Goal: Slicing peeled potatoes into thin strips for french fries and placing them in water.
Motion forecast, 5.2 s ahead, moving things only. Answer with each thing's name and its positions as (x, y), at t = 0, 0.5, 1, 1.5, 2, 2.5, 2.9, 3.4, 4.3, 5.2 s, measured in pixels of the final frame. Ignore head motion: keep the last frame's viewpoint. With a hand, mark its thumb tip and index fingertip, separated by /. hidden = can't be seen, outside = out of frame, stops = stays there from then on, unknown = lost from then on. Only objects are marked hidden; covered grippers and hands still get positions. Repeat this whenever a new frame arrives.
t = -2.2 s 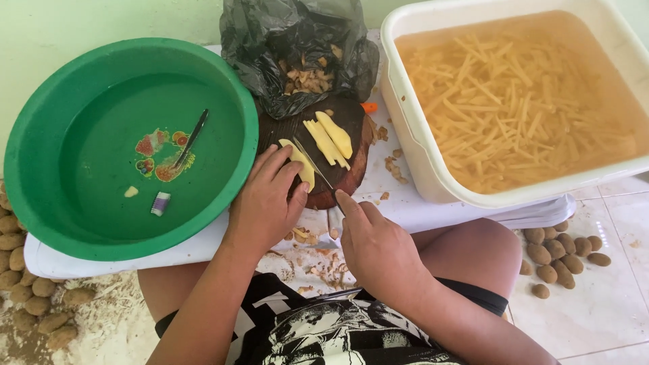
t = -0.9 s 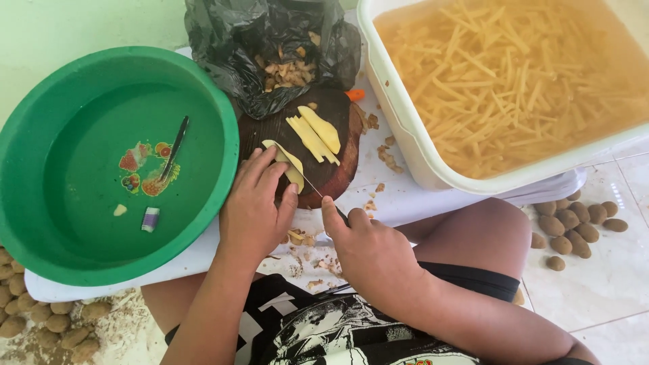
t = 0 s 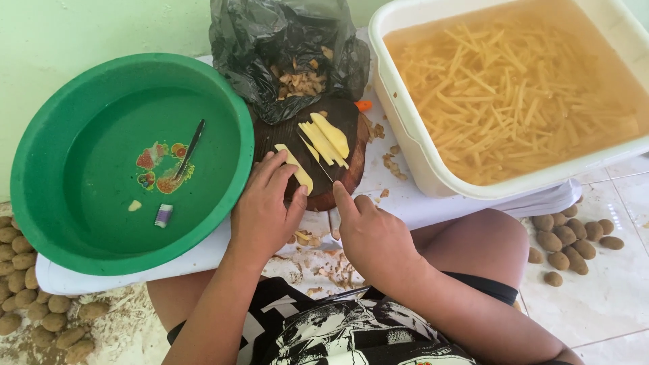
black-handled kitchen knife: (331, 179) (321, 188) (320, 189) (321, 190) (320, 193) (314, 192) (317, 188) (325, 180) (315, 189) (315, 190)
peeled potato slice: (297, 168) (300, 171) (299, 169) (297, 166) (293, 154) (284, 160) (291, 176) (289, 176) (286, 177) (287, 171)
right hand: (351, 223)/(339, 185) (350, 233)/(335, 195) (353, 240)/(334, 194) (349, 236)/(334, 194) (350, 237)/(332, 198) (349, 235)/(319, 197) (352, 235)/(328, 193) (348, 221)/(334, 185) (342, 236)/(327, 193) (339, 236)/(326, 200)

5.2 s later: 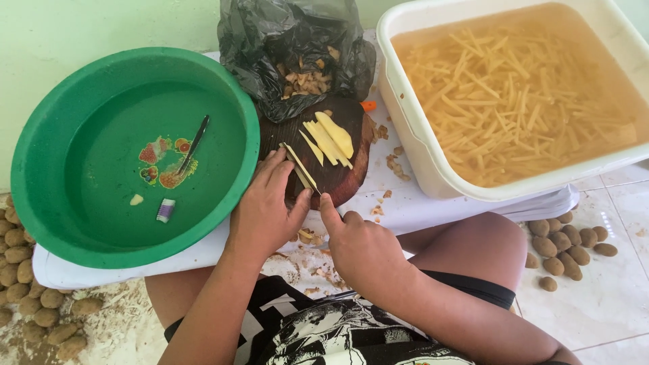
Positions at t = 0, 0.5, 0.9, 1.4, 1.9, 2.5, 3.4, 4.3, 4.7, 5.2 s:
black-handled kitchen knife: (317, 191) (318, 187) (323, 180) (327, 181) (327, 180) (340, 179) (373, 170) (360, 177) stops
peeled potato slice: (298, 170) (303, 171) (303, 169) (296, 169) (296, 169) (296, 169) (301, 168) (284, 161) (278, 154) (284, 153)
thin potato strip: hidden hidden hidden hidden (311, 155) (322, 177) (303, 149) stops
left hand: (310, 192)/(293, 166) (308, 191)/(292, 168) (307, 191)/(293, 165) (305, 197)/(291, 168) (307, 192)/(298, 169) (304, 176)/(310, 175) (300, 174)/(306, 165) (305, 186)/(306, 179) (315, 172)/(298, 143) (297, 178)/(295, 145)
right hand: (340, 238)/(328, 201) (340, 231)/(329, 195) (342, 222)/(334, 188) (346, 220)/(336, 188) (358, 213)/(348, 191) (374, 210)/(360, 194) (396, 203)/(396, 180) (384, 209)/(384, 189) stops

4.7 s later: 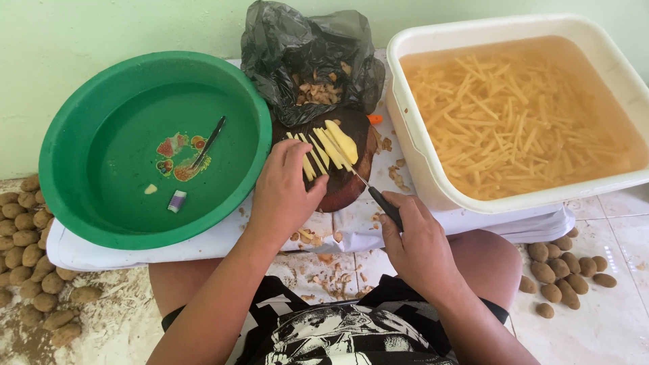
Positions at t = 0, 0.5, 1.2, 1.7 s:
black-handled kitchen knife: (365, 182) (367, 184) (331, 211) (329, 209)
peeled potato slice: (295, 149) (301, 148) (282, 183) (270, 192)
left hand: (323, 176)/(309, 148) (305, 181)/(306, 149) (277, 202)/(280, 191) (275, 202)/(280, 191)
right hand: (387, 216)/(388, 195) (389, 217)/(390, 197) (361, 247)/(355, 222) (359, 242)/(350, 218)

